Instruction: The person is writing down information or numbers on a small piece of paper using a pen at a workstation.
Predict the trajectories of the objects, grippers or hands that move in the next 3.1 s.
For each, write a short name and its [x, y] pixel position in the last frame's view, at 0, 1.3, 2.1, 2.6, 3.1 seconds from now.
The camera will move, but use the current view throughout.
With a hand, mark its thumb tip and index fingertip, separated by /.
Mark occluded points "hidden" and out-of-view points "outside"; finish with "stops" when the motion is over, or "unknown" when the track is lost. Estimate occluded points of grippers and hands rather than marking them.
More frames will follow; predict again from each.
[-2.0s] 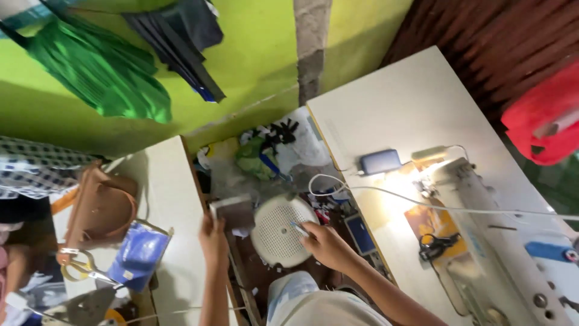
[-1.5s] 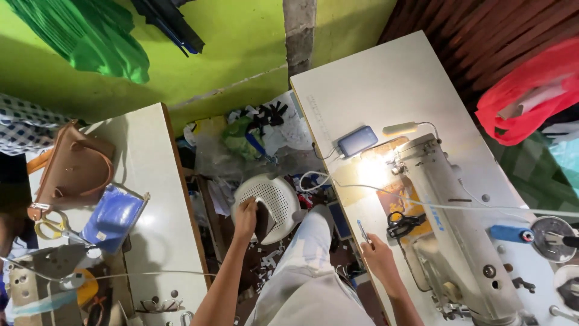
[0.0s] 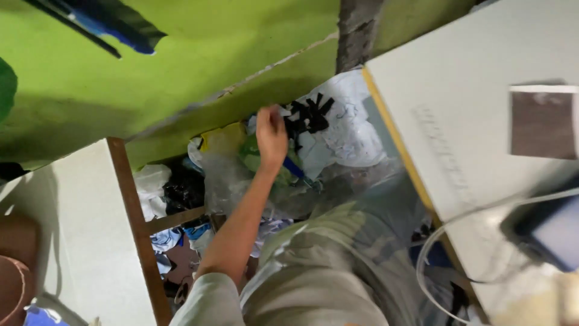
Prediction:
light green plastic bag of scraps: [262, 163] [267, 149] [273, 173] [282, 161] [283, 127]
left hand: [282, 123]/[285, 113] [282, 157]/[286, 150] [255, 166]/[255, 161] [264, 150]/[269, 149] [262, 123]/[263, 125]

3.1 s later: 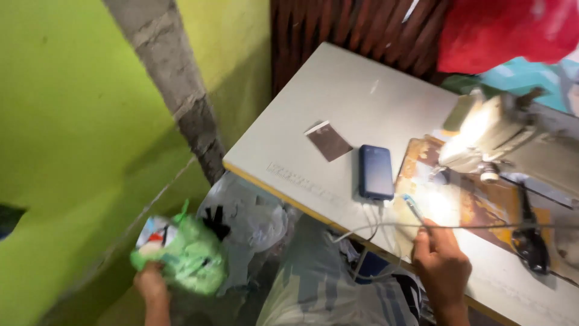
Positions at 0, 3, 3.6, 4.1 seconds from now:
blue ballpoint pen: [415, 211] [423, 201] [410, 213] [419, 232]
light green plastic bag of scraps: [184, 254] [275, 211] [286, 235] [286, 235]
left hand: [159, 263]/[161, 265] [264, 195]/[266, 187] [338, 230]/[350, 208] [389, 251]/[387, 248]
right hand: [426, 234]/[423, 222] [432, 222]/[431, 210] [423, 245]/[419, 222] [406, 235]/[389, 230]

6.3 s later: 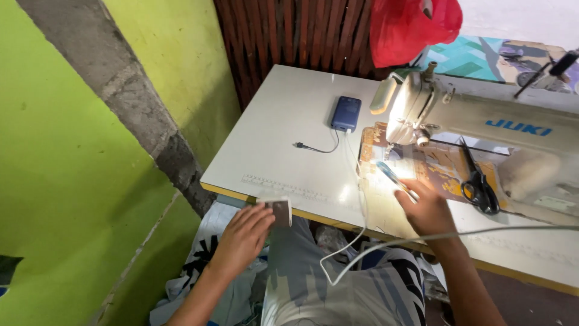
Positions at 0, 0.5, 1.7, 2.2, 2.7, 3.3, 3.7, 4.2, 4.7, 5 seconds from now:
folded brown and white paper: [276, 213] [308, 180] [272, 171] [270, 169] [286, 162] [277, 177] [275, 165] [283, 152] stops
blue ballpoint pen: [395, 179] [479, 210] [289, 138] [288, 142] [293, 136] [298, 149] [323, 116] [320, 146] stops
left hand: [268, 230]/[275, 221] [302, 184]/[299, 179] [247, 157]/[256, 160] [246, 149]/[253, 151] [292, 163]/[275, 154] [248, 191]/[233, 175] [268, 190]/[262, 181] [282, 180]/[271, 163] [281, 187]/[261, 169] [281, 185]/[262, 168]
right hand: [396, 193]/[397, 182] [445, 220]/[433, 219] [289, 151]/[288, 163] [286, 160]/[288, 169] [285, 158]/[297, 165] [304, 164]/[315, 167] [315, 129]/[317, 123] [297, 144]/[289, 150] [297, 156]/[291, 147] [294, 161]/[288, 158]

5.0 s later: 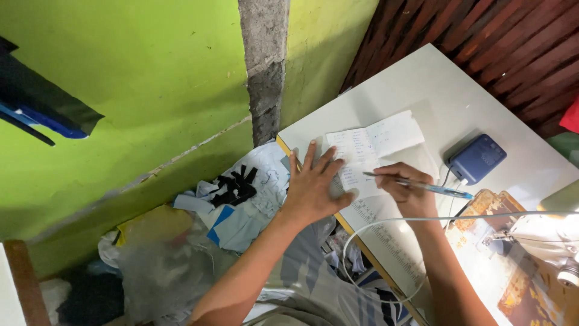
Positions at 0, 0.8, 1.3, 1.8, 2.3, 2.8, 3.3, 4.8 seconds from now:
blue ballpoint pen: [418, 185] [396, 195] [397, 195] [398, 194] [404, 193] stops
right hand: [381, 178]/[376, 170] [361, 185]/[355, 184] [363, 187]/[355, 185] [364, 184]/[358, 188] stops

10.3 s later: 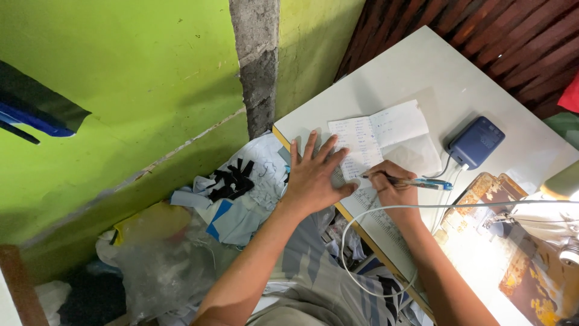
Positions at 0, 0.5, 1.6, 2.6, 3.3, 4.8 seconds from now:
folded brown and white paper: [381, 146] [381, 147] [381, 147] [381, 147] [381, 147] [366, 144]

